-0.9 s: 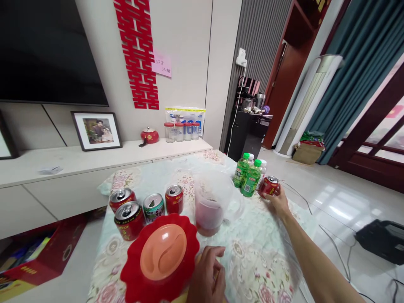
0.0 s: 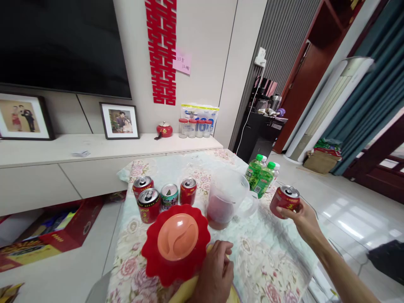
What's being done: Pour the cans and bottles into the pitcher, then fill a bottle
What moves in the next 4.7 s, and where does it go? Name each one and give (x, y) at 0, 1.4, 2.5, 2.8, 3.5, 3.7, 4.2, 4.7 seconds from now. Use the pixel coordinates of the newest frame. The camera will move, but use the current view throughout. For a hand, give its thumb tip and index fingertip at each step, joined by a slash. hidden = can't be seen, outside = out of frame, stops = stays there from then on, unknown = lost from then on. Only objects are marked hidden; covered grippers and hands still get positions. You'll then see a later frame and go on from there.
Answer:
red drink can: (285, 202) (251, 171) (248, 170) (247, 171) (245, 170) stops
right hand: (277, 206)/(283, 199) (261, 172)/(252, 159) (258, 166)/(246, 159) (258, 168)/(245, 160) (254, 166)/(240, 160) (254, 166)/(240, 160) (253, 166)/(238, 160) (251, 166)/(237, 161)

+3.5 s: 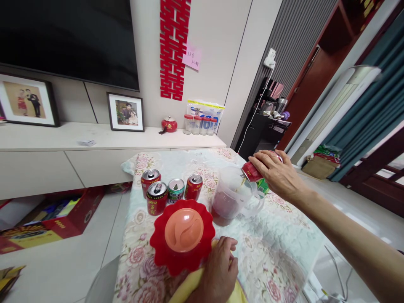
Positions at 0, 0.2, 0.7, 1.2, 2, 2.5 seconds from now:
right hand: (263, 166)/(249, 159) (263, 166)/(249, 159) (262, 167)/(248, 160) (260, 166)/(246, 161) (256, 168)/(244, 164) (258, 174)/(246, 162)

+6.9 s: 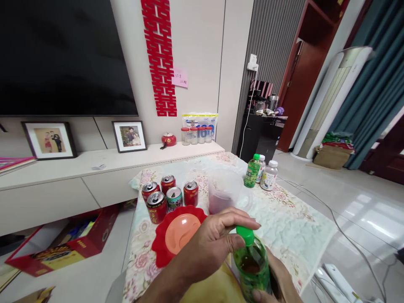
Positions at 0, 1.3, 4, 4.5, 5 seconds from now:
green plastic bottle: (252, 265) (269, 240) (259, 173) (256, 169) (249, 164)
green bottle cap: (245, 234) (226, 223) hidden (235, 247) (234, 247)
left hand: (252, 241)/(260, 230) (232, 220)/(230, 221) (238, 246)/(237, 251) (240, 250)/(238, 248) (241, 251)/(237, 247)
right hand: (257, 292)/(243, 244) (268, 255)/(268, 227) (274, 174)/(263, 165) (274, 166)/(257, 161) (259, 160)/(245, 161)

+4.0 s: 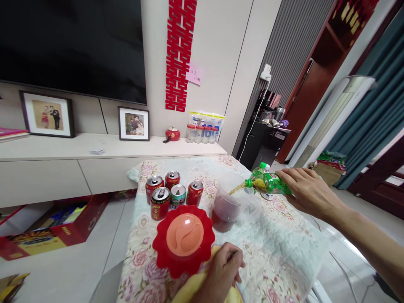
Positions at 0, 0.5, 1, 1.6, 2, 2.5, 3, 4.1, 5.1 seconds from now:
green plastic bottle: (270, 183) (268, 178) (265, 173) (260, 171) (258, 184) (257, 238) (248, 247) (241, 248) (237, 249)
green bottle cap: hidden (238, 254) (237, 255) (238, 253) (233, 244) (216, 216) (219, 226) (218, 224) (216, 224)
left hand: (243, 254)/(240, 259) (244, 258)/(241, 256) (246, 259)/(241, 255) (246, 258)/(241, 252) (241, 248)/(234, 240) (221, 220)/(218, 211) (219, 230)/(225, 217) (219, 229)/(224, 208) (230, 246)/(217, 215)
right hand: (286, 186)/(276, 175) (287, 178)/(271, 170) (276, 170)/(260, 169) (264, 172)/(251, 171) (273, 186)/(259, 174) (265, 256)/(254, 226) (255, 272)/(240, 234) (244, 272)/(235, 237) (237, 272)/(232, 235)

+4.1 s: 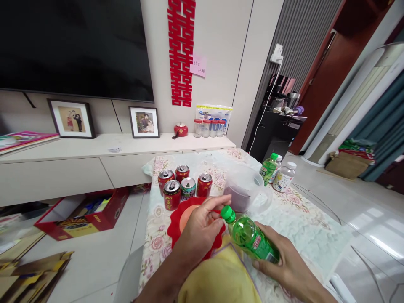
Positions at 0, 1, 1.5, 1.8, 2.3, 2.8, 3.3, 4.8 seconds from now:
green plastic bottle: (251, 237) (246, 238) (199, 173) (198, 171) (198, 169) stops
green bottle cap: (227, 214) (225, 214) (174, 144) (189, 151) (199, 155) stops
clear bottle with white label: (284, 178) (284, 178) (284, 178) (284, 178) (284, 178) (284, 177) (288, 190) (265, 253)
white bottle cap: (292, 166) (292, 166) (292, 166) (292, 166) (292, 166) (291, 165) (297, 174) (260, 225)
left hand: (228, 218)/(232, 199) (239, 235)/(226, 205) (208, 175)/(195, 156) unknown
right hand: (254, 260)/(245, 227) (247, 259)/(241, 225) (264, 254)/(256, 224) unknown

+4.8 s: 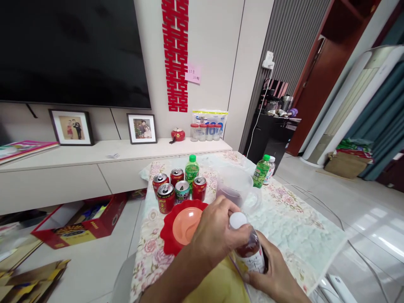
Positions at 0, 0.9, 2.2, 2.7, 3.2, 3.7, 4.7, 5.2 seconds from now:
clear bottle with white label: (249, 251) (275, 239) (268, 180) (268, 179) (267, 179) (266, 176) (259, 164) (259, 163)
white bottle cap: (238, 221) (237, 229) (239, 254) stops
left hand: (244, 227)/(240, 222) (248, 237)/(239, 230) (250, 269)/(245, 258) stops
right hand: (246, 272)/(236, 227) (269, 256)/(268, 221) (280, 190)/(274, 175) (281, 188)/(274, 173) (286, 186)/(273, 170) (287, 180)/(271, 167) (266, 161)/(251, 165) (268, 161)/(251, 162)

